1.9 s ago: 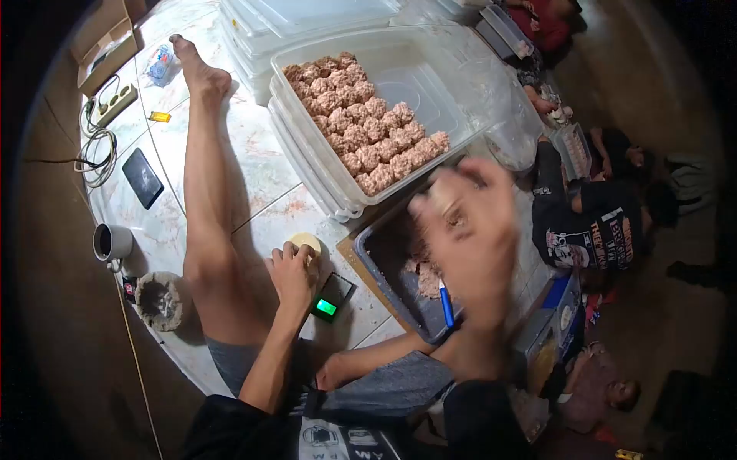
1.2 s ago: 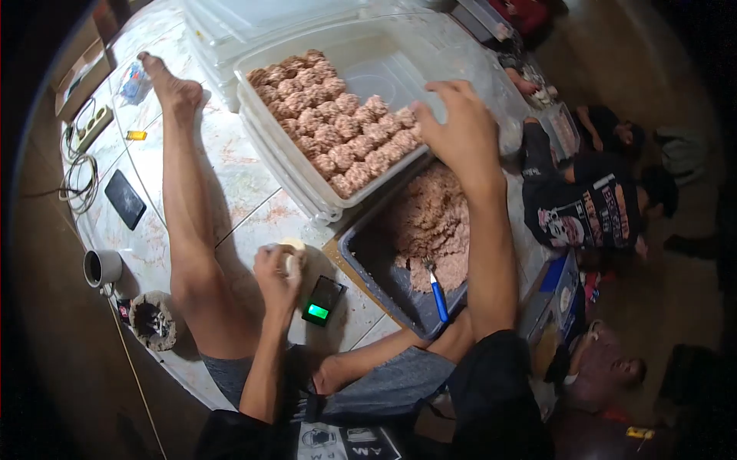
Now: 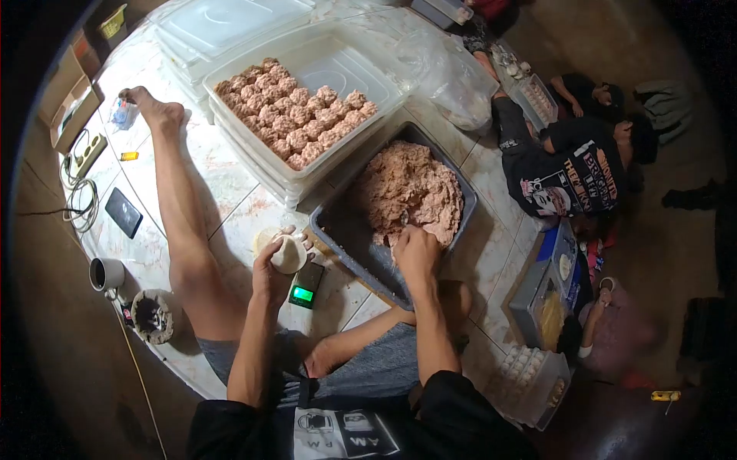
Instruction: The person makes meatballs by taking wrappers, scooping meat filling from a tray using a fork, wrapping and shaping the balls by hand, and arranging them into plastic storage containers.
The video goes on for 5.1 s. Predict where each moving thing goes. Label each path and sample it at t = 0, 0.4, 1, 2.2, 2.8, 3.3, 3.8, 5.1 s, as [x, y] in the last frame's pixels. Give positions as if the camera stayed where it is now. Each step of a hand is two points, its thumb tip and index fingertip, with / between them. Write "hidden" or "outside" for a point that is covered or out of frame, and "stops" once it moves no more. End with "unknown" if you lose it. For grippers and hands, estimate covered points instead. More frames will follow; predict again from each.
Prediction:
blue-handled fork: [408, 227] [340, 267] hidden [300, 277] [288, 281] [287, 281] [285, 283] [340, 274]
meatball in a round wrapper: [288, 254] [286, 253] [274, 254] [276, 259] [276, 256] [270, 258] [276, 260] [292, 272]
left hand: [277, 240]/[290, 229] [270, 238]/[288, 230] [272, 238]/[278, 238] [240, 242]/[278, 234] [241, 242]/[280, 235] [230, 246]/[272, 236] [233, 245]/[277, 239] [310, 276]/[300, 263]
right hand: [406, 233]/[405, 236] [344, 260]/[344, 258] [384, 229]/[386, 236] [301, 274]/[299, 264] [296, 275]/[297, 271] [292, 277]/[295, 273] [294, 276]/[296, 270] [340, 281]/[336, 280]

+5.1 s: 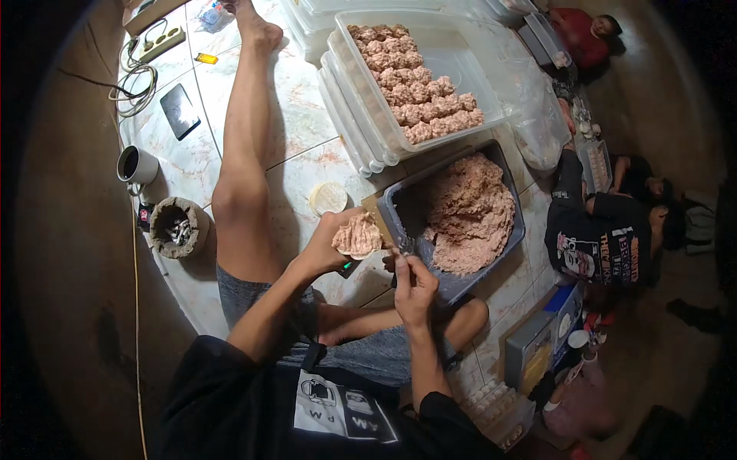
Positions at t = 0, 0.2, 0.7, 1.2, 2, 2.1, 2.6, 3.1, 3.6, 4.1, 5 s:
blue-handled fork: [408, 255] [391, 280] [393, 255] [391, 269] [414, 267] [402, 287] [401, 278] [415, 264] [487, 240] [398, 276] [473, 234]
meatball in a round wrapper: [357, 236] [363, 245] [361, 230] [364, 249] [372, 240] [366, 241] [363, 239] [366, 240] [349, 227] [371, 247] [366, 243]
left hand: [374, 246]/[368, 230] [379, 259]/[374, 242] [390, 259]/[378, 227] [387, 263]/[380, 247] [393, 262]/[378, 235] [393, 266]/[378, 241] [383, 251]/[370, 242] [368, 250]/[364, 238] [383, 244]/[365, 229] [381, 250]/[372, 247] [388, 259]/[377, 248]
right hand: [395, 262]/[391, 259] [382, 273]/[379, 265] [399, 270]/[400, 259] [385, 277]/[386, 272] [410, 274]/[408, 276] [392, 282]/[389, 280] [399, 276]/[402, 285] [422, 263]/[420, 270] [489, 243]/[490, 244] [392, 271]/[396, 270] [480, 234]/[479, 234]

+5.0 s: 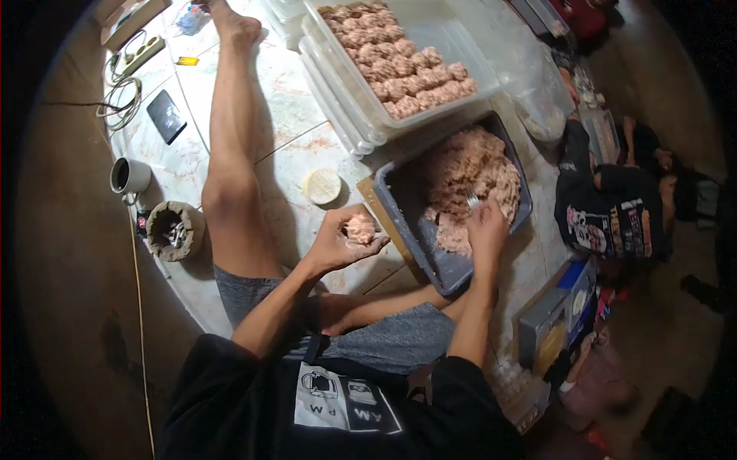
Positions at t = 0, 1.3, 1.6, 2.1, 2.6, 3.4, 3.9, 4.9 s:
blue-handled fork: [476, 212] [393, 266] [479, 249] [473, 251] [489, 238] [463, 224] [476, 221] [377, 239]
meatball in a round wrapper: [360, 229] [367, 239] [321, 209] [341, 226] [365, 244] [357, 226] [355, 225] hidden
meatball in a round wrapper: hidden hidden hidden hidden hidden [328, 186] [327, 183] [348, 219]
left hand: [383, 244]/[371, 234] [380, 241]/[369, 232] [358, 213]/[338, 211] [370, 224]/[350, 229] [388, 248]/[373, 248] [369, 239]/[367, 216] [333, 195]/[331, 186] [315, 183]/[358, 195]
right hand: [483, 211]/[483, 212] [401, 258]/[404, 259] [480, 246]/[482, 242] [476, 255]/[479, 248] [490, 244]/[489, 243] [466, 231]/[464, 238] [477, 223]/[473, 226] [379, 245]/[381, 244]

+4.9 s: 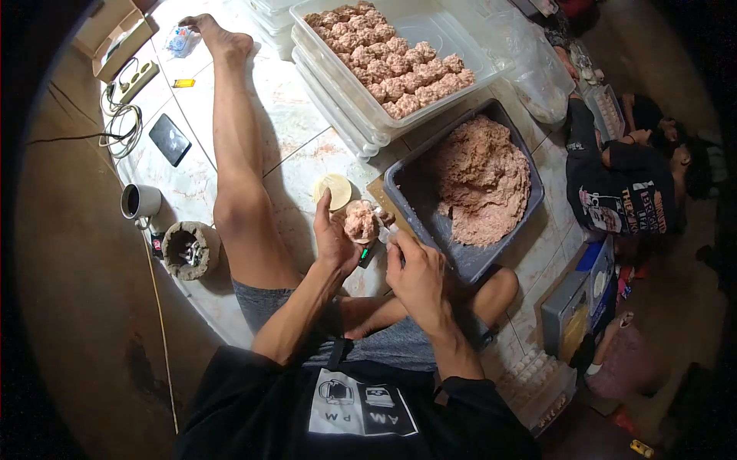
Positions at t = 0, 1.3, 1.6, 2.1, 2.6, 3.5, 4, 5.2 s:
blue-handled fork: [391, 239] [386, 240] [403, 243] [434, 224] [404, 257] [411, 256] [426, 248] [402, 254]
meatball in a round wrapper: [360, 222] [362, 217] [366, 221] [388, 247] [376, 242] [376, 231] [371, 224] [377, 230]
left hand: [324, 190]/[368, 197] [323, 188]/[367, 196] [346, 184]/[381, 204] [389, 227]/[391, 219] [389, 247]/[389, 241] [398, 247]/[386, 233] [403, 242]/[383, 224] [395, 240]/[384, 233]
right hand: [394, 245]/[395, 244] [387, 241]/[391, 242] [395, 239]/[398, 232] [411, 235]/[411, 242] [406, 255]/[402, 247] [410, 254]/[408, 250] [422, 256]/[421, 249] [416, 254]/[416, 258]

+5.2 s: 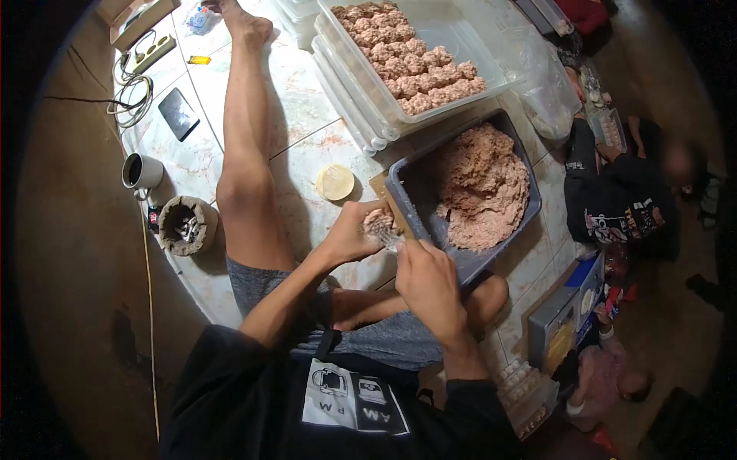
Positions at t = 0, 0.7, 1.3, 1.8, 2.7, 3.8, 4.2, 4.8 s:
blue-handled fork: [401, 247] [388, 245] [477, 232] [468, 237] [468, 237] [413, 257] [424, 255] [496, 209]
meatball in a round wrapper: hidden hidden [369, 221] [369, 221] [467, 246] [383, 229] [381, 227] [393, 247]
meatball in a round wrapper: [378, 222] [373, 221] [322, 192] [332, 198] [380, 227] hidden hidden hidden
left hand: [394, 233]/[385, 225] [390, 210]/[385, 199] [361, 184]/[344, 188] [363, 190]/[347, 201] [397, 246]/[395, 205] [384, 235]/[376, 227] [378, 236]/[375, 223] [401, 253]/[394, 235]
right hand: [414, 248]/[415, 252] [402, 245]/[400, 250] [479, 234]/[481, 237] [374, 244]/[376, 223] [459, 246]/[472, 231] [411, 254]/[414, 251] [419, 252]/[420, 250] [490, 207]/[492, 203]

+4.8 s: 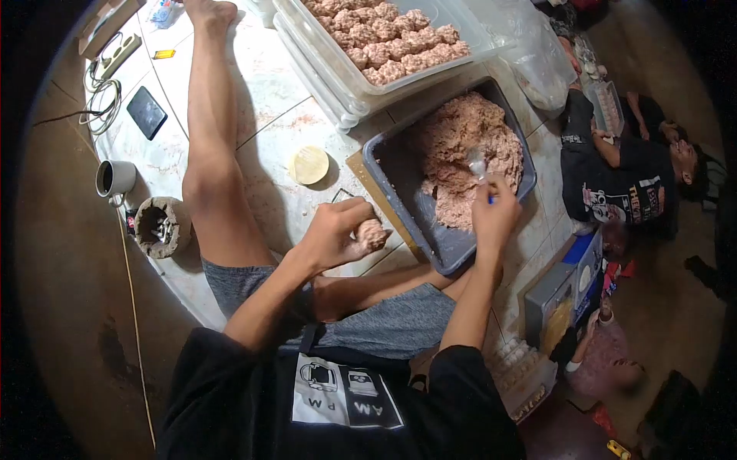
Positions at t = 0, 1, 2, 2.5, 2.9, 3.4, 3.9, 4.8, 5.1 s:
blue-handled fork: [486, 186] [395, 251] [389, 249] [386, 250] [430, 229] [469, 209] [469, 209] [469, 209] hidden
meatball in a round wrapper: [370, 235] [363, 219] [355, 216] [351, 208] [301, 185] [281, 184] [286, 201] [303, 189] [322, 172]
meatball in a round wrapper: hidden hidden hidden hidden [339, 210] [339, 210] [339, 192] [421, 14] outside
left hand: [380, 240]/[370, 221] [362, 229]/[361, 215] [364, 224]/[357, 215] [363, 204]/[346, 198] [343, 186]/[324, 184] [319, 174]/[301, 172] [323, 179]/[304, 180] [338, 188]/[314, 189] [352, 195]/[332, 149]
right hand: [480, 184]/[482, 180] [399, 254]/[399, 244] [389, 250]/[388, 241] [382, 250]/[382, 247] [460, 191]/[463, 181] [326, 242]/[325, 214] [340, 209]/[335, 202] [420, 0]/[435, 7] [397, 111]/[389, 83]

